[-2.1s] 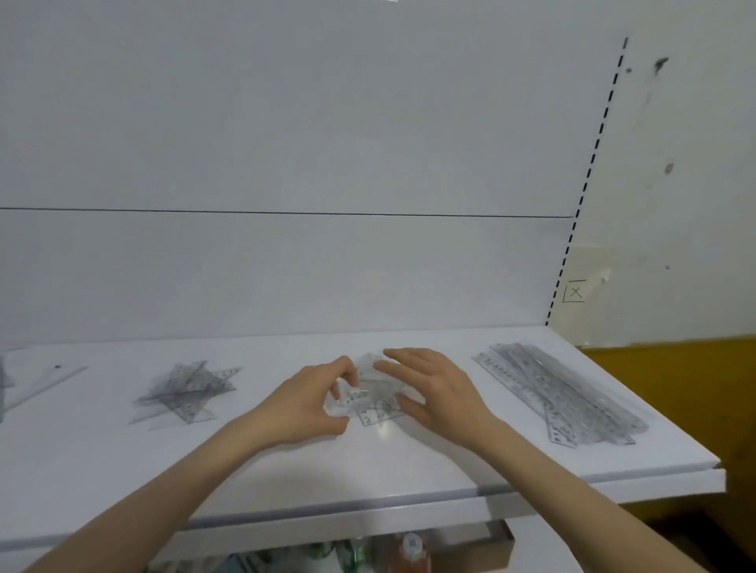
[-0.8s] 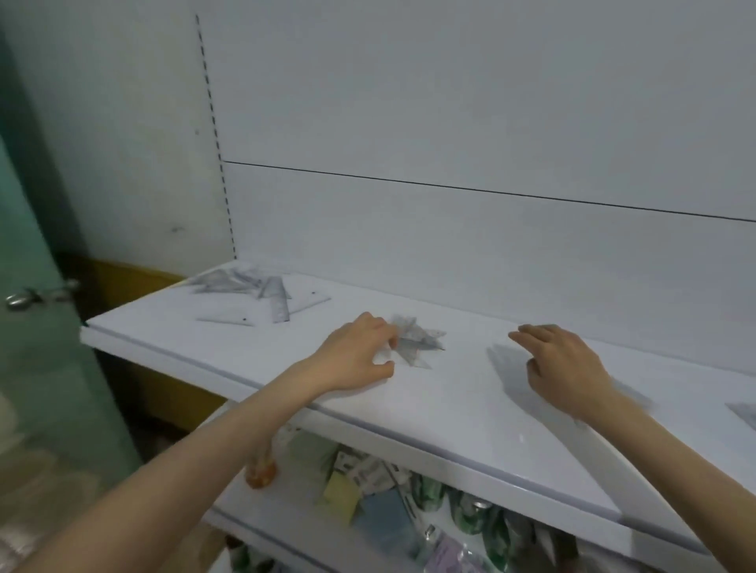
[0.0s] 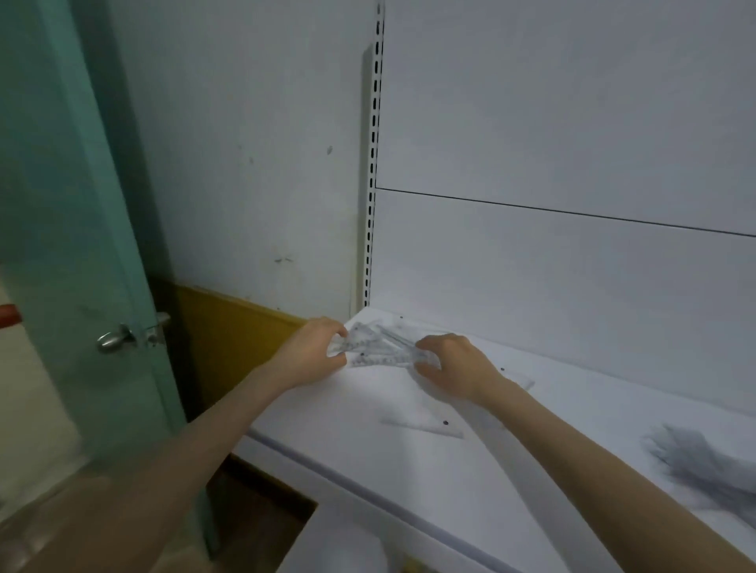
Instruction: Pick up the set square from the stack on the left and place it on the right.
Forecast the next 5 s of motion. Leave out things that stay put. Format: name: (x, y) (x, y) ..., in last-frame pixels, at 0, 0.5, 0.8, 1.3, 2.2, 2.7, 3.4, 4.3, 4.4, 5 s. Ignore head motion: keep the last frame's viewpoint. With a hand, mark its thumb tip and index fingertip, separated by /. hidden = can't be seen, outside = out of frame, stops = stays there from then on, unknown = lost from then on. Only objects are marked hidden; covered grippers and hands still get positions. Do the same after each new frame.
clear set square with bold numbers: (369, 346) (365, 333) (361, 344) (364, 318) (580, 352) (573, 378) (645, 419) (704, 461) (720, 464) hidden
clear plastic set square: hidden (386, 344) (375, 344) (418, 318) outside outside hidden hidden hidden hidden
left hand: (346, 354)/(345, 336) (358, 343)/(363, 335) (343, 351)/(358, 345) (332, 316)/(344, 314) (545, 339)/(547, 346) (546, 361)/(546, 368) (605, 401)/(615, 410) (556, 401)/(564, 412) (554, 408)/(562, 416) (341, 361)/(347, 357)
right hand: (418, 360)/(420, 352) (382, 346)/(381, 342) (397, 357)/(399, 367) (444, 323)/(443, 323) outside outside (703, 454)/(694, 394) outside/(755, 465) outside/(752, 417) (480, 370)/(479, 373)

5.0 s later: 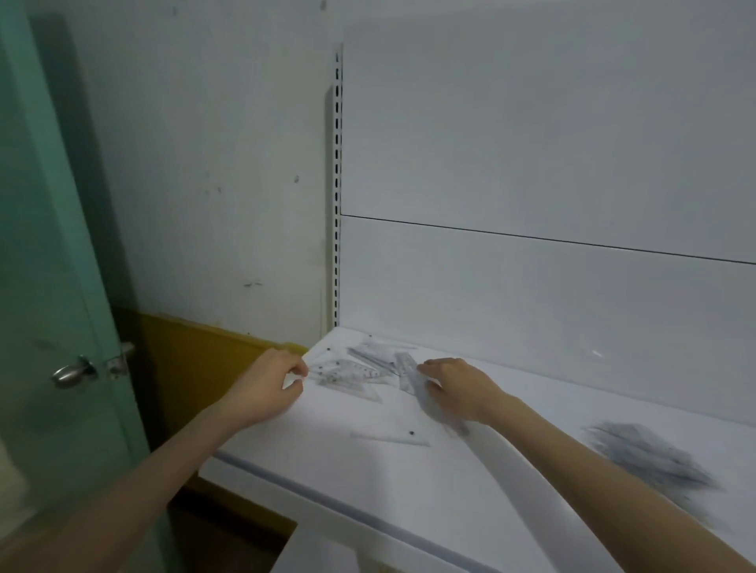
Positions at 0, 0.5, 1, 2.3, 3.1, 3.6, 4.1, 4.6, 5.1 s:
clear plastic set square: hidden (319, 364) (317, 385) (458, 371) (513, 402) (630, 442) hidden hidden hidden
clear plastic set square: hidden (337, 370) (357, 391) (645, 419) hidden hidden hidden hidden hidden
left hand: (301, 381)/(307, 377) (316, 367)/(314, 366) (322, 397)/(324, 371) (449, 375)/(449, 391) (491, 385)/(506, 392) (493, 381)/(506, 385) (356, 349)/(364, 351) (347, 380)/(345, 358) (341, 380)/(336, 387)
right hand: (433, 381)/(433, 385) (336, 377)/(352, 377) (371, 387)/(374, 396) (711, 450)/(673, 433) (571, 435)/(558, 386) (708, 464)/(675, 437) (609, 412)/(588, 375) (365, 409)/(391, 406) (414, 417)/(409, 409)

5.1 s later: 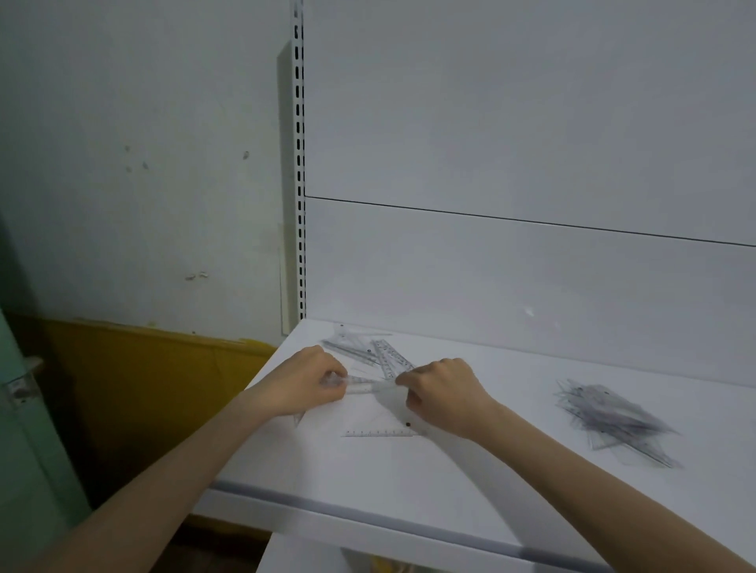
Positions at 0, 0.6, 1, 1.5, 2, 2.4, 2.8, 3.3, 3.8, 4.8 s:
long set square with bold numbers: (348, 382) (445, 339) (541, 385) (708, 442) hidden hidden hidden hidden hidden hidden
clear set square with a dot: (396, 392) (506, 368) (598, 404) hidden hidden hidden hidden hidden hidden hidden
clear set square with a dot: (390, 426) (390, 426) (390, 426) (390, 426) (390, 426) (390, 426) (377, 425) (345, 476) (356, 446) (590, 398)
narrow clear set square: (295, 377) (295, 377) (295, 377) (295, 377) (295, 377) (295, 377) (306, 380) (312, 421) (275, 425) (488, 390)
left hand: (343, 383)/(336, 391) (421, 334)/(415, 341) (507, 384)/(486, 380) (649, 438)/(619, 426) (555, 450)/(551, 435) (354, 419)/(360, 406) (317, 397)/(309, 385) (314, 453)/(314, 430) (252, 446)/(269, 441) (480, 411)/(488, 396)
right hand: (427, 413)/(423, 406) (540, 382)/(518, 382) (651, 418)/(614, 402) (658, 460)/(625, 409) (677, 417)/(655, 406) (546, 402)/(510, 380) (386, 434)/(401, 419) (349, 512)/(353, 474) (384, 446)/(381, 463) (628, 409)/(609, 396)

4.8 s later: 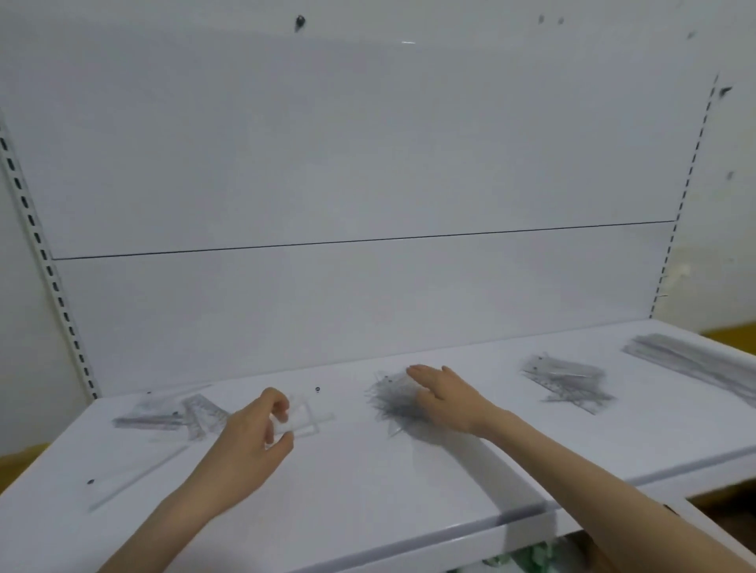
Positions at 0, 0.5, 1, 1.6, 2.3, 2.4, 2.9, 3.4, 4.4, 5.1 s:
narrow clear set square: (305, 412) (567, 393) (649, 373) (566, 366) hidden hidden hidden hidden hidden hidden
clear plastic set square: hidden hidden hidden hidden hidden hidden (166, 413) (178, 421) (147, 395) (346, 375)
clear set square with a dot: hidden hidden hidden hidden hidden hidden hidden (193, 414) (222, 398) (462, 383)
left hand: (288, 438)/(288, 421) (575, 412)/(576, 393) (592, 401)/(594, 385) (574, 384)/(542, 373) (428, 394)/(423, 381) (365, 407)/(360, 394) (148, 434)/(155, 401) (160, 422)/(164, 425) (126, 416)/(120, 424) (326, 398)/(324, 412)
right hand: (420, 389)/(412, 381) (585, 430)/(555, 379) (661, 385)/(645, 368) (591, 357)/(570, 349) (489, 347)/(472, 336) (428, 358)/(411, 345) (198, 431)/(220, 407) (198, 427)/(219, 419) (256, 394)/(255, 411) (494, 398)/(477, 382)

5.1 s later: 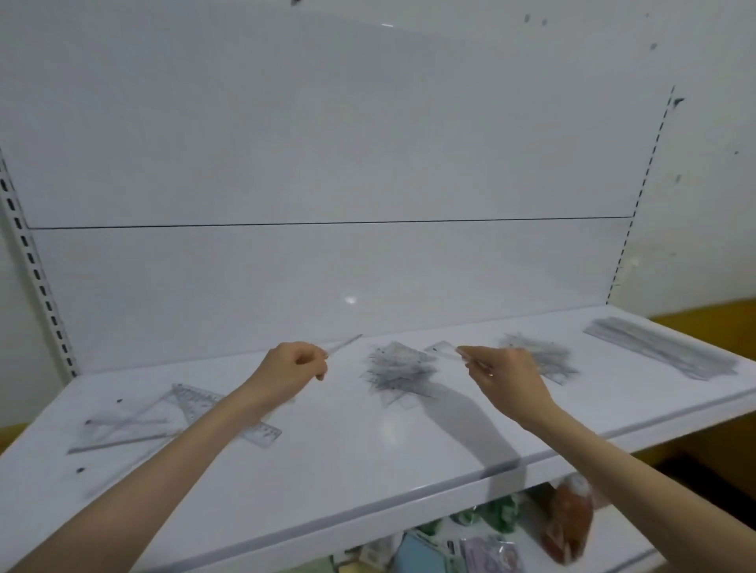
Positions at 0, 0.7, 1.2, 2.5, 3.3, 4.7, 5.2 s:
clear plastic set square: (339, 347) (373, 372) (432, 351) hidden hidden hidden hidden
clear set square with a dot: (445, 352) (409, 349) hidden hidden hidden hidden hidden
narrow clear set square: (112, 431) (112, 431) (112, 431) (112, 443) (98, 410) (521, 331) (538, 332)
narrow clear set square: hidden hidden hidden (156, 436) (171, 434) (565, 325) (557, 334)
left hand: (320, 370)/(320, 382) (368, 390)/(369, 385) (408, 369)/(415, 336) (141, 449)/(130, 426) (61, 405)/(63, 419) (537, 343)/(516, 337) (550, 346)/(535, 325)
right hand: (474, 364)/(458, 351) (427, 367)/(407, 342) (486, 356)/(456, 341) (163, 445)/(164, 425) (228, 409)/(227, 421) (609, 344)/(589, 333) (572, 341)/(556, 313)

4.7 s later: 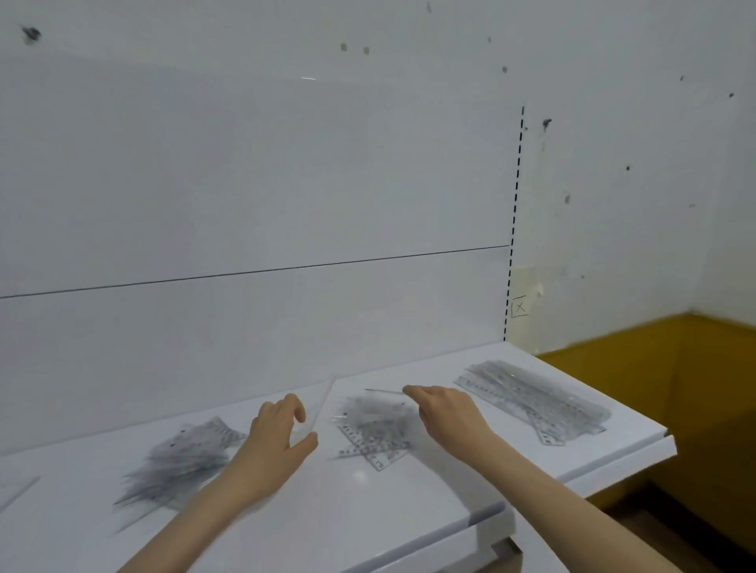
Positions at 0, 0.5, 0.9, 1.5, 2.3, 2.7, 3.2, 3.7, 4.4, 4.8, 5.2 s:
clear straight ruler: outside outside outside outside outside outside outside outside (459, 477) (533, 406) (494, 386)
narrow clear set square: (313, 411) (336, 410) (362, 409) hidden hidden hidden hidden hidden hidden hidden hidden
narrow clear set square: (387, 393) (370, 408) hidden hidden hidden hidden hidden hidden hidden hidden hidden
long clear set square with a dot: outside outside outside outside outside outside outside outside (385, 488) (441, 435) (423, 409)
left hand: (321, 430)/(303, 420) (335, 433)/(331, 402) (320, 432)/(320, 399) (270, 453)/(275, 426) outside outside outside outside (361, 499)/(349, 478) (454, 431)/(432, 429) (436, 405)/(426, 411)
right hand: (436, 415)/(415, 402) (388, 416)/(369, 380) (418, 410)/(395, 400) (387, 411)/(355, 389) outside outside outside outside (508, 564)/(485, 520) (570, 420)/(565, 397) (517, 381)/(517, 385)

